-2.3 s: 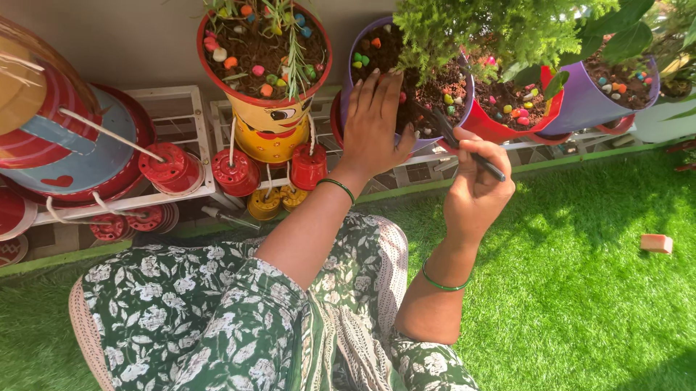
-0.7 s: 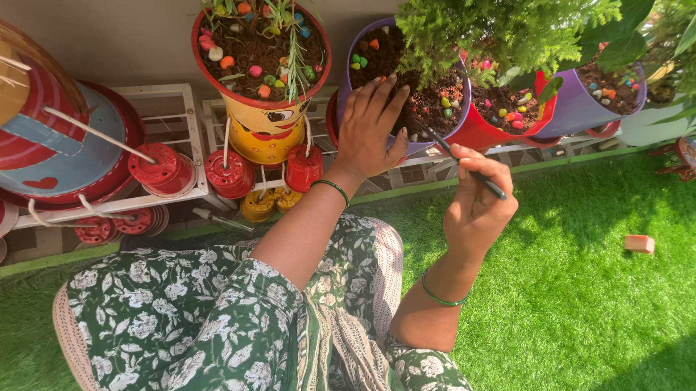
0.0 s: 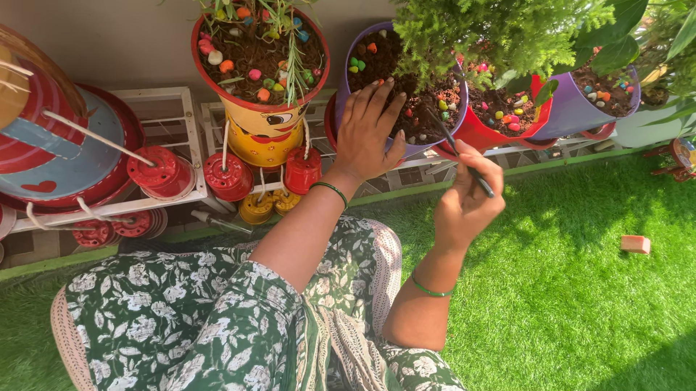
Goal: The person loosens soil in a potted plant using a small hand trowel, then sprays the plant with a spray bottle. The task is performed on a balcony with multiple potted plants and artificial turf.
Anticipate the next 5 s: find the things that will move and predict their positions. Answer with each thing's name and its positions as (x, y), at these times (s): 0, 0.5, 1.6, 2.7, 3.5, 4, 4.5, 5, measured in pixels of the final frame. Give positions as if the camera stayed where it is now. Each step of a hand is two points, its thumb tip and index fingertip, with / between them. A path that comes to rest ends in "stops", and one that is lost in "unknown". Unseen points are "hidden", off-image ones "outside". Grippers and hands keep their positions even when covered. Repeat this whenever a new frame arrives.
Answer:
small dark metal hand trowel: (456, 149) (462, 143) (465, 115) (464, 124) (470, 129) (465, 133) (468, 128) (459, 139)
left hand: (401, 132)/(402, 95) (400, 134)/(401, 98) (397, 133)/(401, 107) (395, 134)/(399, 109) (396, 132)/(399, 109) (395, 132)/(398, 109) (395, 132)/(398, 109) (395, 132)/(395, 93)
right hand: (464, 165)/(465, 157) (466, 151)/(464, 148) (469, 122)/(470, 118) (469, 131)/(475, 126) (476, 139)/(479, 131) (472, 139)/(475, 130) (478, 136)/(478, 126) (466, 145)/(470, 138)

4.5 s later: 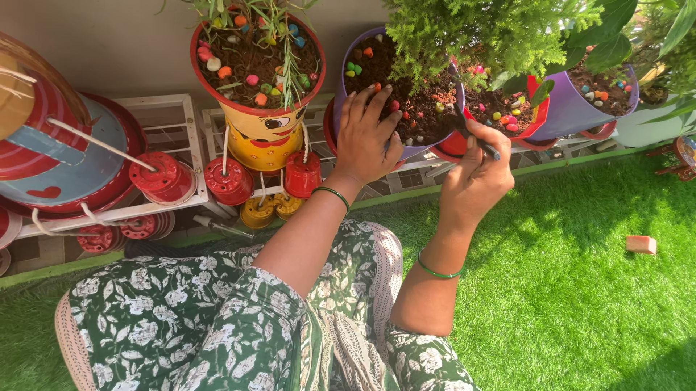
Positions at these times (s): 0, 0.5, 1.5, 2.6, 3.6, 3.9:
small dark metal hand trowel: (465, 131) (456, 143) (475, 151) (501, 183) (462, 188) (473, 195)
left hand: (394, 136)/(397, 114) (394, 136)/(393, 98) stops
right hand: (476, 139)/(476, 129) (465, 149)/(467, 141) (486, 160)/(494, 163) (522, 194)/(529, 198) (467, 208)/(471, 207) (478, 216)/(482, 215)

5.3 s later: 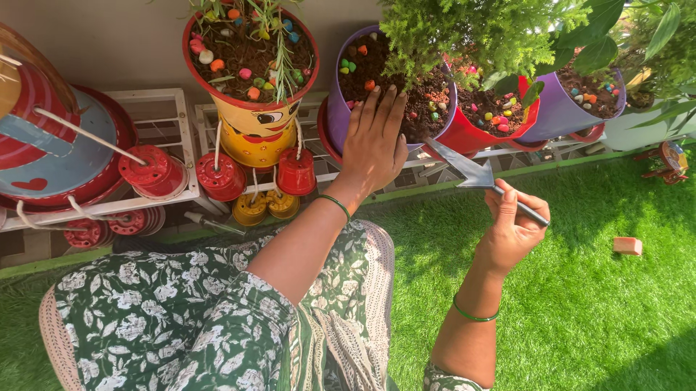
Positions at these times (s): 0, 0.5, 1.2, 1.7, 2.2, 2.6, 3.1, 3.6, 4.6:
small dark metal hand trowel: (488, 182) (478, 178) (459, 202) (485, 171) (497, 183) (518, 189) (482, 172) (475, 161) (429, 150)
left hand: (399, 136)/(401, 93) (400, 140)/(400, 99) (394, 162)/(409, 127) (393, 163)/(407, 127) (391, 161)/(407, 127) (390, 161)/(406, 126) (391, 163)/(387, 115) (364, 160)/(361, 111) (351, 161)/(362, 116)
right hand: (513, 191)/(516, 193) (489, 191)/(501, 189) (475, 226)/(466, 224) (509, 179)/(520, 178) (525, 189)/(533, 192) (549, 202)/(553, 203) (501, 179)/(513, 180) (493, 168)/(511, 166) (440, 153)/(445, 145)

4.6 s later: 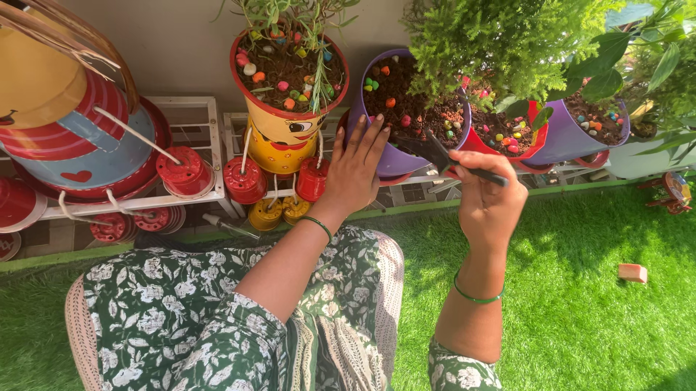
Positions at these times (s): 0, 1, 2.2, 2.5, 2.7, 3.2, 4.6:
small dark metal hand trowel: (451, 163) (435, 157) (435, 132) (450, 148) (448, 148) (468, 165) (477, 161)
right hand: (461, 166)/(466, 159) (445, 164)/(451, 160) (441, 141)/(442, 139) (459, 153)/(463, 151) (456, 153)/(456, 148) (478, 168)/(481, 164) (489, 167)/(490, 160)

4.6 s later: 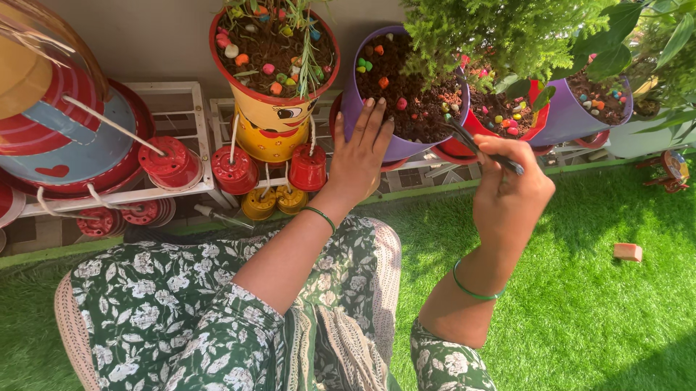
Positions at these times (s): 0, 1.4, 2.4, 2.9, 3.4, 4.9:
small dark metal hand trowel: (475, 147) (465, 123) (450, 141) (438, 133) (421, 118) (419, 108)
left hand: (373, 154)/(388, 120) (371, 154)/(390, 120) (371, 155)/(391, 121) (368, 151)/(372, 109) (359, 136)/(366, 116) (361, 132)/(367, 114)
right hand: (487, 153)/(489, 145) (475, 129)/(476, 124) (457, 145)/(459, 143) (446, 136)/(451, 132) (423, 122)/(427, 119) (425, 108)/(426, 111)

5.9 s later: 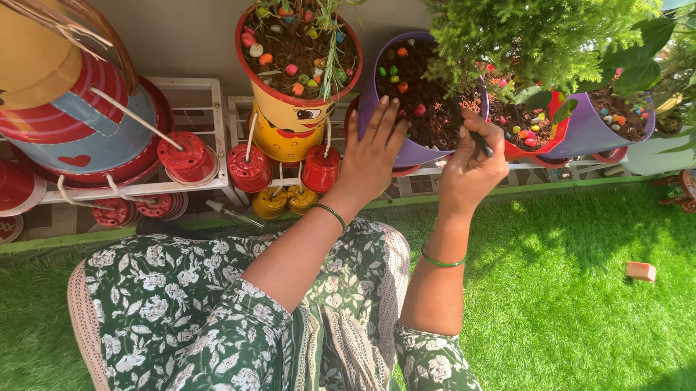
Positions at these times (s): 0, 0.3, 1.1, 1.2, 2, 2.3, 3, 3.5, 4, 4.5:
small dark metal hand trowel: (464, 126) (469, 140) (465, 155) (456, 152) (457, 161) (484, 166) (488, 163) (479, 153) (491, 165) (504, 199)
left hand: (387, 151)/(402, 121) (387, 150)/(402, 122) (388, 149)/(403, 122) (386, 151)/(401, 123) (381, 151)/(396, 107) (383, 146)/(400, 113) stops
right hand: (468, 128)/(469, 123) (471, 143)/(475, 139) (471, 160)/(476, 156) (460, 159)/(463, 150) (467, 165)/(476, 162) (489, 170)/(499, 165) (495, 169)/(501, 163) (484, 162)/(490, 152) (508, 175)/(514, 180) (524, 214)/(528, 219)

